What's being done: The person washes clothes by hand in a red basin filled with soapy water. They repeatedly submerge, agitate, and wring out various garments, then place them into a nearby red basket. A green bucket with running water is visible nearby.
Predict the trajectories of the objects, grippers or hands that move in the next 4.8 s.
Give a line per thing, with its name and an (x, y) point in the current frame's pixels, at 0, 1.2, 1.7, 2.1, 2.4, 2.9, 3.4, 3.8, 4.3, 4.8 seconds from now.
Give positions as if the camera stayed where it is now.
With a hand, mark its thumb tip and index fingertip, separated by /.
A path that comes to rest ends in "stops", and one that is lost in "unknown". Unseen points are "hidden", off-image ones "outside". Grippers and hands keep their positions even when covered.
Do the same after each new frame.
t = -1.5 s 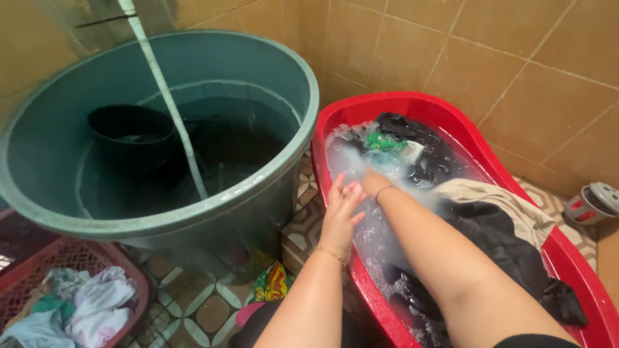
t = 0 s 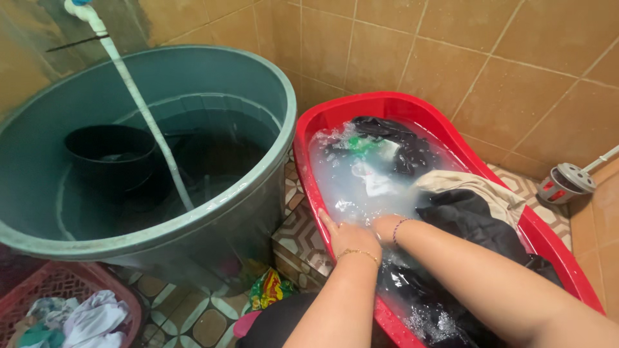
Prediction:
light blue cloth with red print: hidden (373, 213) (382, 215) (382, 214) (375, 200) (162, 213) outside outside outside hidden
small white garment: (373, 181) (373, 181) (373, 181) (373, 181) (373, 181) (362, 183) (355, 185) (352, 185) (385, 160) (367, 212)
left hand: (365, 239)/(358, 237) (356, 190)/(390, 199) (403, 223)/(413, 227) (403, 219)/(394, 217) (393, 217)/(378, 209) (162, 279)/(139, 243) (208, 258)/(201, 247) (359, 208)/(339, 188) (366, 205)/(354, 193) (358, 204)/(351, 196)
right hand: (378, 240)/(371, 229) (391, 215)/(378, 203) (392, 181)/(379, 156) (353, 196)/(372, 199) (365, 175)/(369, 178) (293, 175)/(286, 168) (353, 168)/(355, 157) (356, 202)/(358, 173) (388, 128)/(376, 130) (374, 209)/(380, 222)

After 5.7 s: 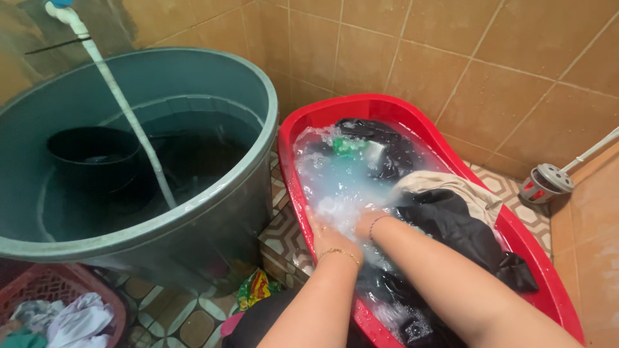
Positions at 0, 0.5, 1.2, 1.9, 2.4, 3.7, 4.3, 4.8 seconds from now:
small white garment: (340, 213) (365, 203) (383, 149) (381, 205) (364, 183) (363, 205) (212, 215) (35, 330)
left hand: (349, 245)/(340, 227) (350, 206)/(346, 188) (353, 205)/(335, 184) (340, 195)/(318, 184) (323, 184)/(371, 198) (400, 225)/(396, 223) (247, 228)/(184, 215) (100, 269)/(68, 269)
right hand: (361, 231)/(359, 220) (376, 217)/(368, 194) (402, 133)/(392, 125) (347, 230)/(339, 217) (370, 186)/(363, 161) (353, 211)/(357, 202) (262, 173)/(259, 133) (295, 187)/(303, 152)

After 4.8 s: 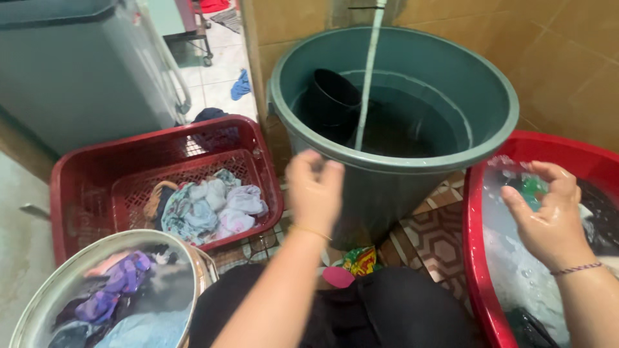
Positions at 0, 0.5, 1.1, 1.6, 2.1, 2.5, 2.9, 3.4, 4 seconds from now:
teal garment: hidden hidden hidden (588, 232) (524, 239) (592, 243) (544, 256) (574, 259) (565, 289)
green and white packet: (535, 189) (535, 189) (585, 209) outside (563, 198) stops
left hand: (338, 171)/(317, 159) (567, 252)/(537, 221) (532, 235)/(508, 208) (560, 250)/(545, 230) (530, 224)/(518, 218) (588, 283)/(551, 247) (556, 237)/(554, 237) (591, 254)/(584, 250) (542, 263)/(541, 258)
right hand: (507, 198)/(536, 171) (551, 244)/(548, 243) (500, 229)/(505, 235) outside (537, 288)/(539, 264) outside/(618, 228) (555, 267)/(543, 249) (561, 276)/(562, 257) (608, 319)/(580, 275)

